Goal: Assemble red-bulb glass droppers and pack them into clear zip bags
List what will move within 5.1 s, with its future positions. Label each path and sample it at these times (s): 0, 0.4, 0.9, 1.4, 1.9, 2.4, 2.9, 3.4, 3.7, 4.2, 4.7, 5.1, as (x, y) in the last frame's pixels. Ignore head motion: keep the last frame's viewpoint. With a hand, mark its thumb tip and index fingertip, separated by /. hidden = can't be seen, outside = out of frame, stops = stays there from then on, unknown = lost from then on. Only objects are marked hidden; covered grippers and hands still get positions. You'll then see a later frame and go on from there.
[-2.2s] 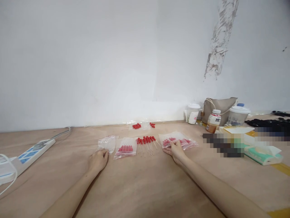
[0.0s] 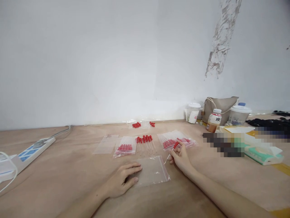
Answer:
red-bulb glass dropper: (172, 153) (170, 155) (161, 163) (159, 163) (152, 169) (154, 166) (154, 166) (154, 166) (154, 166) (154, 166) (154, 166) hidden
red-bulb glass dropper: (152, 142) (152, 142) (152, 142) (152, 142) (152, 142) (152, 142) (155, 140) (176, 148) (175, 149) (160, 158) (157, 164) (154, 164)
left hand: (137, 179)/(144, 168) (137, 179)/(143, 167) (137, 179)/(143, 166) (138, 179)/(147, 174) (138, 178)/(145, 166) (138, 176)/(144, 168) (138, 182)/(145, 169) (139, 181)/(146, 171) unknown
right hand: (169, 149)/(176, 141) (170, 149)/(176, 146) (167, 162)/(168, 161) (164, 164)/(164, 163) (160, 169)/(157, 165) (166, 148)/(164, 148) (155, 140)/(155, 133) (174, 143)/(180, 138) (174, 144)/(178, 142) (167, 155)/(169, 153) (166, 160)/(168, 159) (163, 158)/(162, 162)

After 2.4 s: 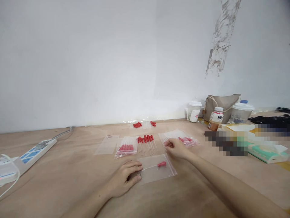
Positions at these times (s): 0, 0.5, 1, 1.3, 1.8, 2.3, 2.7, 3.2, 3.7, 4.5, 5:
red-bulb glass dropper: (153, 142) (156, 139) (177, 147) (176, 148) (162, 158) (158, 163) (156, 163) (156, 163) (156, 163) hidden hidden
red-bulb glass dropper: hidden hidden (151, 143) (151, 143) (151, 143) (151, 143) (151, 143) (151, 143) (155, 139) (174, 148) (168, 153)
right hand: (167, 148)/(166, 147) (156, 140)/(156, 132) (176, 142)/(181, 137) (175, 143)/(180, 141) (168, 154)/(170, 152) (168, 159)/(170, 158) (165, 157)/(163, 161) (159, 145)/(159, 143) (152, 134)/(152, 133) (172, 144)/(180, 140) (172, 147)/(176, 146)

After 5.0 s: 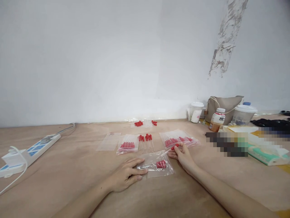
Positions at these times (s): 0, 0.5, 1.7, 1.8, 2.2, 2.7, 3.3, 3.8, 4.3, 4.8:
red-bulb glass dropper: (169, 151) (159, 160) hidden hidden hidden hidden hidden hidden hidden hidden
red-bulb glass dropper: (151, 141) (151, 141) (152, 140) (156, 141) (180, 145) (173, 149) (168, 152) (162, 155) (156, 159) (155, 159)
right hand: (172, 146)/(177, 145) (166, 157)/(167, 156) (151, 141)/(150, 138) unknown

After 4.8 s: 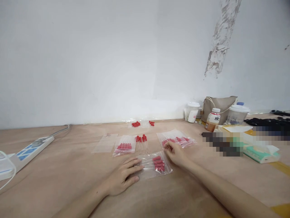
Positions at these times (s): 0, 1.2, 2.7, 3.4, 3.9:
red-bulb glass dropper: (146, 142) hidden (159, 156) (153, 158) (153, 159)

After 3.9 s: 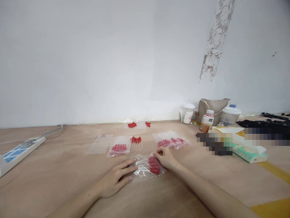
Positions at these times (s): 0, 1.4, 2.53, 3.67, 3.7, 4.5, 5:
clear zip bag: (149, 167) (148, 165) (156, 144) stops
clear zip bag: (99, 145) (99, 145) (101, 143) (140, 174) (140, 175) (144, 172) (143, 172)
red-bulb glass dropper: (140, 144) (140, 144) (140, 144) hidden hidden (167, 152) (156, 164)
left hand: (131, 177)/(139, 168) (131, 179)/(138, 168) (96, 148)/(99, 149) (130, 185)/(136, 177) (130, 187)/(136, 177) (129, 185)/(137, 173) (130, 185)/(137, 169)
right hand: (154, 153)/(155, 155) (153, 158)/(156, 160) (165, 146)/(170, 143) unknown

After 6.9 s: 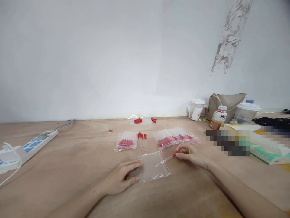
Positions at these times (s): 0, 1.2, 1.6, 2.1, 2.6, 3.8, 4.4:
clear zip bag: (153, 167) (149, 166) (149, 160) (149, 164) (151, 164) stops
red-bulb glass dropper: (168, 159) (155, 168) (155, 163) (152, 167) (153, 167) (153, 171) (153, 171)
red-bulb glass dropper: (145, 140) (145, 140) (145, 140) (145, 140) (145, 140) hidden (174, 149)
left hand: (138, 179)/(144, 164) (139, 178)/(146, 166) (138, 173)/(144, 163) stops
right hand: (177, 155)/(178, 153) (154, 176)/(156, 169) (159, 161)/(162, 161) (163, 161)/(163, 157) (167, 167)/(164, 154) unknown

